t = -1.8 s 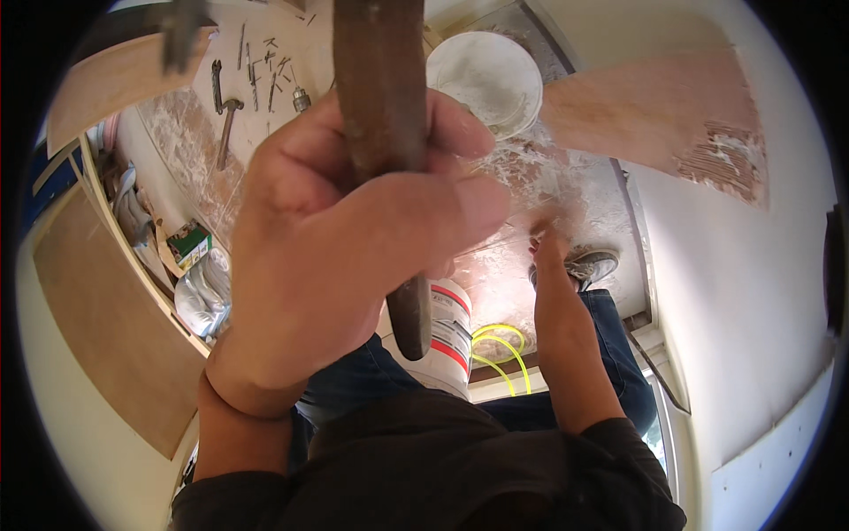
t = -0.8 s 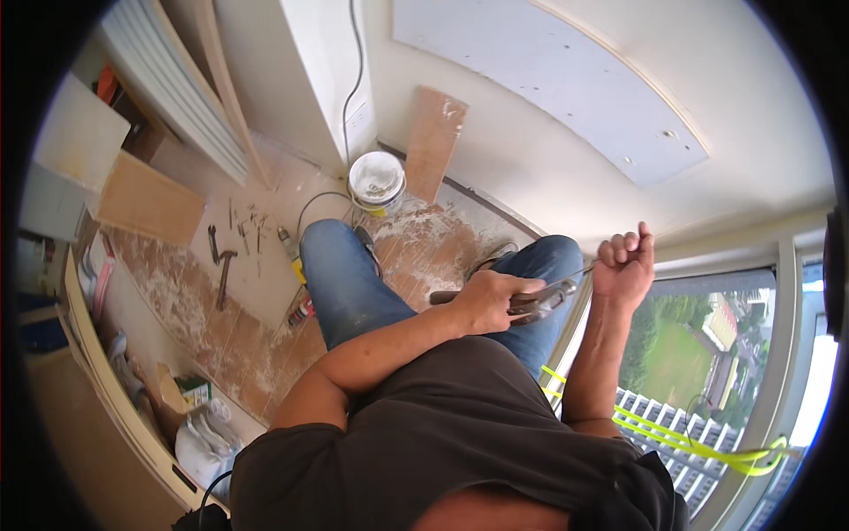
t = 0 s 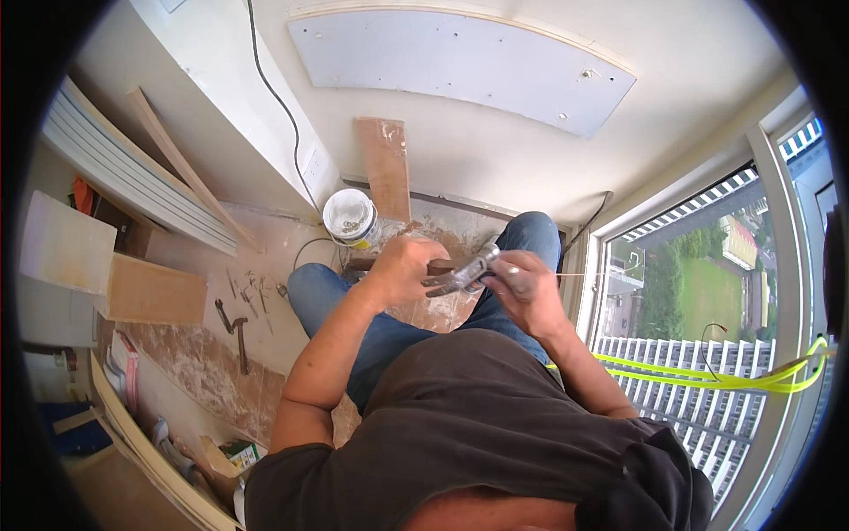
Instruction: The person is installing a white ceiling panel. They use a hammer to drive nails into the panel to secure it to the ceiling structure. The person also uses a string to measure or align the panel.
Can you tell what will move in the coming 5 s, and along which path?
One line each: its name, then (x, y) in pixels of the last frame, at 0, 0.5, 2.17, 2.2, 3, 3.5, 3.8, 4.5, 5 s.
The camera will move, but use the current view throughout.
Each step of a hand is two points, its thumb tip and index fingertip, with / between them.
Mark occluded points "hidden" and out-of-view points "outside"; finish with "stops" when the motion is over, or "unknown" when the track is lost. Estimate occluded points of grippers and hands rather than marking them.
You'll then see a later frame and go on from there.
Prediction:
claw hammer with dark brown handle: (431, 269) (419, 256) (415, 250) (416, 250) (362, 274) (367, 270) (368, 269) stops
long thin wire: (573, 275) (554, 278) (463, 248) (464, 248) (498, 191) (501, 193) (496, 195) (517, 192) (522, 193)
left hand: (446, 279)/(441, 263) (440, 255)/(433, 239) (446, 238)/(441, 244) (446, 239)/(440, 245) (382, 256)/(382, 262) (387, 255)/(388, 259) stops
right hand: (495, 278)/(495, 264) (465, 250)/(469, 254) (453, 258)/(458, 256) (453, 257)/(458, 257) (503, 54)/(502, 54) (504, 53)/(507, 54) (505, 53)/(508, 54) (508, 50)/(512, 58) (503, 48)/(516, 65)

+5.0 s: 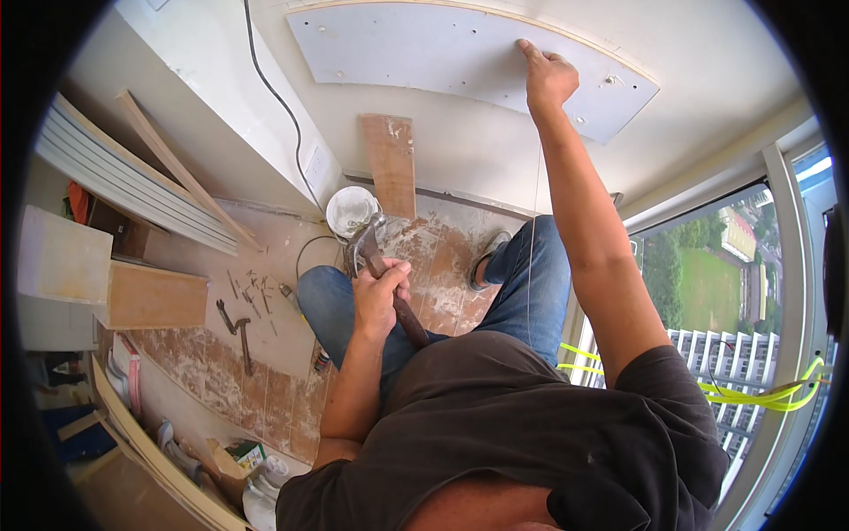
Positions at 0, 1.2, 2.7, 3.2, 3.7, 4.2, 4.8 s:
claw hammer with dark brown handle: (385, 279) (390, 276) (398, 276) (397, 276) (397, 275) (397, 276) (420, 227)
long thin wire: (536, 199) (535, 199) (547, 193) (543, 186) (525, 188) (584, 231) (516, 238)
left hand: (404, 265)/(403, 266) (409, 263)/(409, 263) (419, 264)/(419, 264) (416, 262)/(416, 264) (418, 262)/(416, 263) (419, 258)/(419, 258) (447, 215)/(437, 204)
right hand: (520, 47)/(532, 65) (526, 53)/(520, 55) (523, 56)/(522, 59) (526, 56)/(528, 60) (520, 52)/(520, 55) (509, 108)/(503, 111) (464, 212)/(462, 218)

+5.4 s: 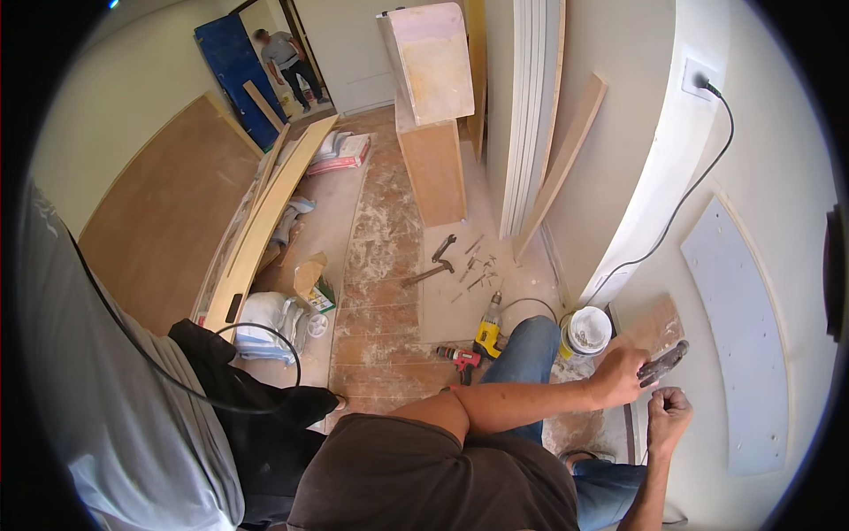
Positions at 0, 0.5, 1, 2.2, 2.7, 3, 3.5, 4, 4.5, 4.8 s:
claw hammer with dark brown handle: (624, 381) (618, 376) (606, 404) (599, 398) (547, 319) (532, 318) stops
long thin wire: (647, 445) (640, 442) (622, 474) (617, 435) (632, 475) (631, 464) (634, 454) (636, 441) (639, 452) (637, 455)
left hand: (651, 379)/(643, 371) (642, 383)/(638, 377) (624, 434)/(620, 428) (621, 419)/(618, 419) (584, 331)/(572, 322) (557, 317)/(552, 313) stops
right hand: (657, 395)/(655, 401) (656, 385)/(652, 394) (651, 416)/(643, 426) (609, 424)/(607, 427) (701, 411)/(697, 409) (721, 394)/(719, 394) (724, 389)/(723, 390) (731, 387)/(727, 388) (726, 391)/(722, 392) (726, 391)/(722, 393)

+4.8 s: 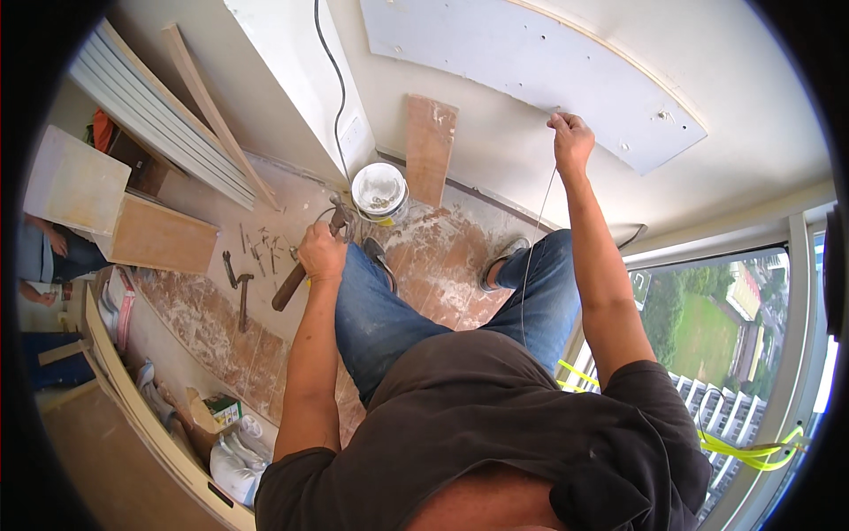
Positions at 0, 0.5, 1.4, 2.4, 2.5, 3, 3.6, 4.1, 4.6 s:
long thin wire: (533, 239) (524, 232) (522, 231) (531, 225) (536, 222) (528, 233) (521, 228) (532, 234) (521, 235)
right hand: (557, 114)/(555, 119) (557, 113)/(554, 124) (559, 112)/(557, 123) (540, 130)/(531, 127) (546, 122)/(539, 121) (554, 133)/(547, 127) (547, 129)/(546, 121) (559, 118)/(553, 116) (553, 115)/(550, 114)

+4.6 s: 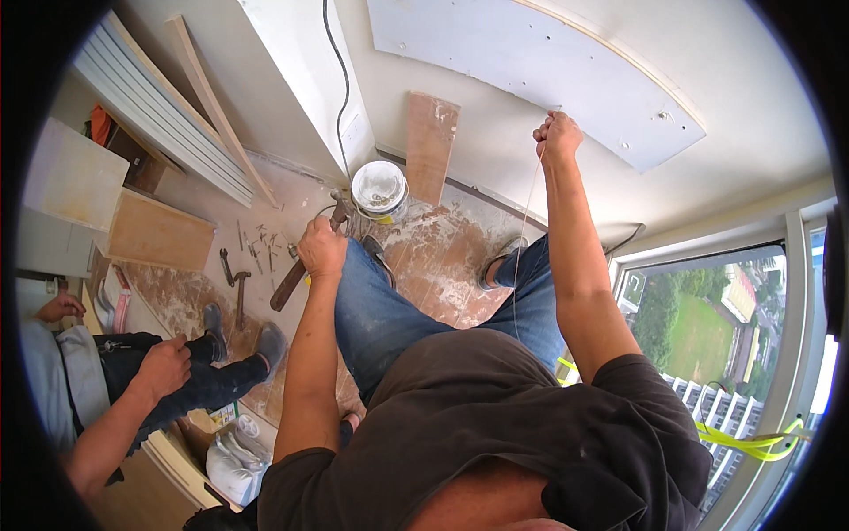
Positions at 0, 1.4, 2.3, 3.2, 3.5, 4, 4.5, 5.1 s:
long thin wire: (521, 232) (507, 221) (510, 219) (625, 25) (504, 228) (505, 169) (652, 167) hidden
right hand: (554, 114)/(551, 113) (561, 111)/(556, 110) (561, 110)/(556, 107) (566, 105)/(565, 98) (557, 114)/(553, 111) (555, 109)/(553, 104) (565, 93)/(564, 93) (571, 66)/(575, 67)

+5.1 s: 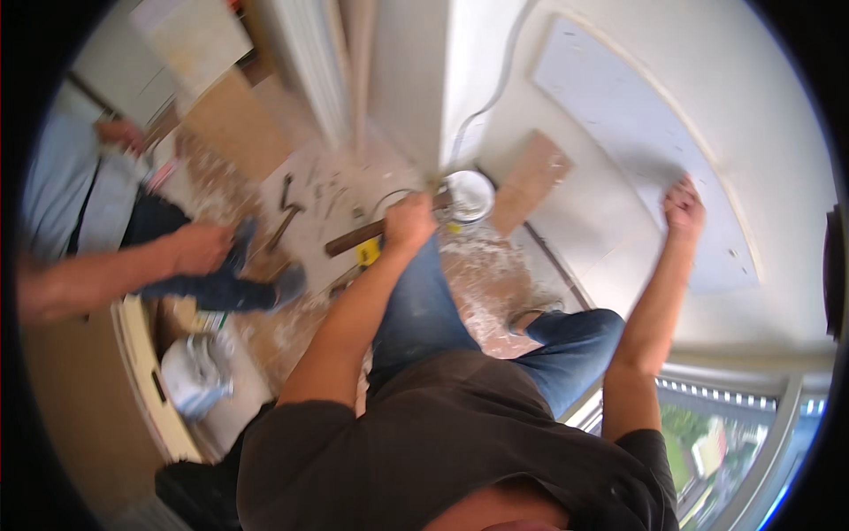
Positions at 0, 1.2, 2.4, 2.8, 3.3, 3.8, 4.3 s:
long thin wire: hidden (666, 179) hidden (698, 348) hidden hidden hidden
right hand: (685, 183)/(688, 185) (573, 90)/(590, 62) (698, 272)/(731, 260) (698, 274)/(731, 263) (677, 286)/(710, 275) (695, 281)/(727, 272) (662, 291)/(665, 280)

